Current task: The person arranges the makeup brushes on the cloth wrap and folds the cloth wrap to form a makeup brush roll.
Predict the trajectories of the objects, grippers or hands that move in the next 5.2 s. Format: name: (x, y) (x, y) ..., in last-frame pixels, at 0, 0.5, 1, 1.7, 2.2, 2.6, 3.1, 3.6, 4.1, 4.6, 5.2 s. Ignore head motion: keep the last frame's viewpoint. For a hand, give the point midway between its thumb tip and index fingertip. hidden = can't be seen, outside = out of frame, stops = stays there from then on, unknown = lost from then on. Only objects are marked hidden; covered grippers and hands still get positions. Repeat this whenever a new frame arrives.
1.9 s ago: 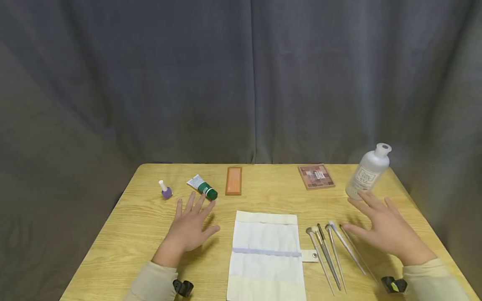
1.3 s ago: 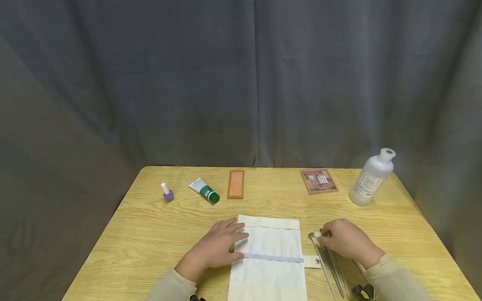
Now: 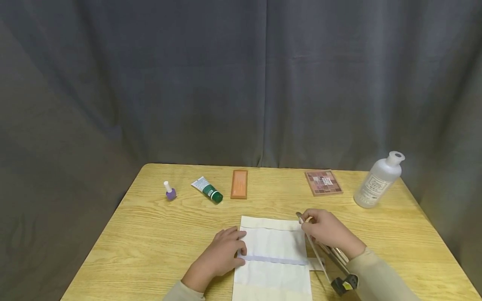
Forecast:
white makeup brush with gray fluffy head: (314, 247) (274, 226) (256, 222) (249, 240) (248, 253) (248, 257) (248, 262) (248, 269) (249, 276) stops
left hand: (246, 253) (246, 254) (247, 254) (247, 251) (246, 251) (247, 250) (247, 250) (250, 245) (253, 248) (253, 254) (258, 255)
right hand: (299, 221) (276, 203) (259, 200) (249, 216) (247, 226) (248, 229) (247, 236) (247, 234) (280, 237) (321, 247) (325, 253)

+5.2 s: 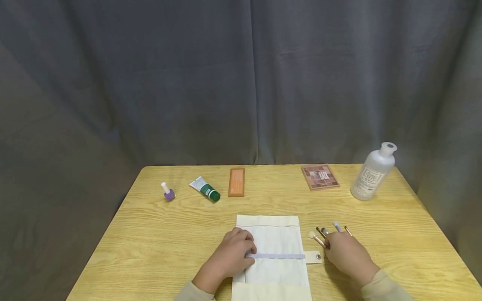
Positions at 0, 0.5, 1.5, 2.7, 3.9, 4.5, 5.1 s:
gray-handled makeup brush with cream bristles: (325, 246) (323, 241) (272, 213) (261, 228) (261, 259) stops
right hand: (322, 247) (314, 236) (275, 196) (265, 208) (259, 228) (258, 235) (262, 233)

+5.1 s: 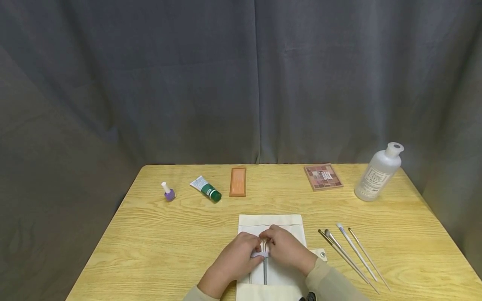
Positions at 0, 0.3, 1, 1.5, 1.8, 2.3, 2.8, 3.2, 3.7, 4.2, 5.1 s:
gray-handled makeup brush with cream bristles: (265, 266) (267, 276) stops
pale makeup brush with small dark tip: (347, 260) (347, 260) (347, 260) (347, 260) (347, 260) (341, 247) (339, 240) (309, 226) (284, 216) (278, 219) (279, 236)
left hand: (262, 250) (266, 249) (277, 252) (278, 254) (276, 252) stops
right hand: (264, 234) (266, 229) (316, 233) (333, 242) (333, 245) (332, 249) (320, 229) (299, 213) (283, 197) (278, 197) (275, 210)

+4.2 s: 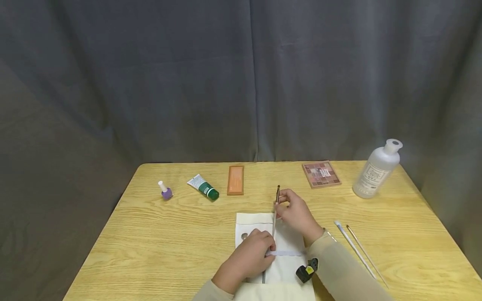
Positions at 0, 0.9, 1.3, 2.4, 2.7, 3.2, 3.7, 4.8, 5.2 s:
pale makeup brush with small dark tip: (275, 218) (276, 235) (277, 241) (276, 253) (276, 256) (276, 264) (276, 268) (275, 276) (275, 276)
left hand: (273, 248) (273, 248) (274, 249) (273, 249) (273, 250) (273, 249) (274, 248) (280, 250) (282, 250)
right hand: (276, 196) (273, 208) (271, 215) (272, 223) (271, 225) (271, 233) (276, 239) (334, 237) (331, 242)

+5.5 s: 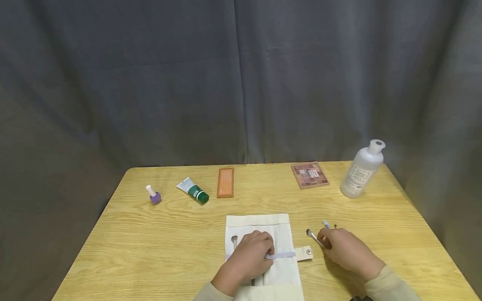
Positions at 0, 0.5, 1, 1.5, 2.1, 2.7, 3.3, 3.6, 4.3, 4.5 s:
white makeup brush with dark rounded tip: (324, 249) (318, 244) (294, 214) (278, 216) (276, 212) (271, 214) (272, 215) (272, 216) (272, 224) (271, 228)
right hand: (316, 242) (309, 234) (295, 203) (280, 197) (279, 194) (277, 191) (276, 192) (276, 192) (273, 200) (272, 204)

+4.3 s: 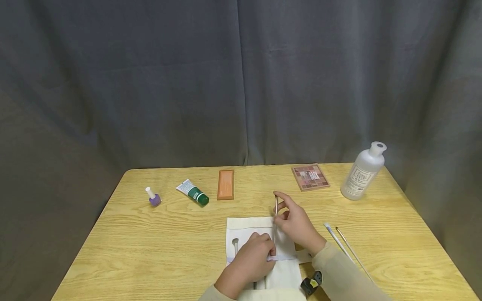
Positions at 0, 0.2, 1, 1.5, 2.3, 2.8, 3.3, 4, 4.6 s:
white makeup brush with dark rounded tip: (276, 227) (275, 231) (277, 246) (276, 258) (278, 268) (280, 278) stops
white makeup brush with pale blue tip: (342, 247) (342, 247) (342, 247) (342, 247) (342, 247) (342, 247) (342, 247) (370, 251) (356, 256)
left hand: (272, 254) (272, 254) (272, 253) (272, 253) (272, 253) (281, 253) stops
right hand: (274, 202) (273, 206) (273, 217) (273, 227) (273, 234) (289, 229) (322, 235) (332, 233) (329, 239)

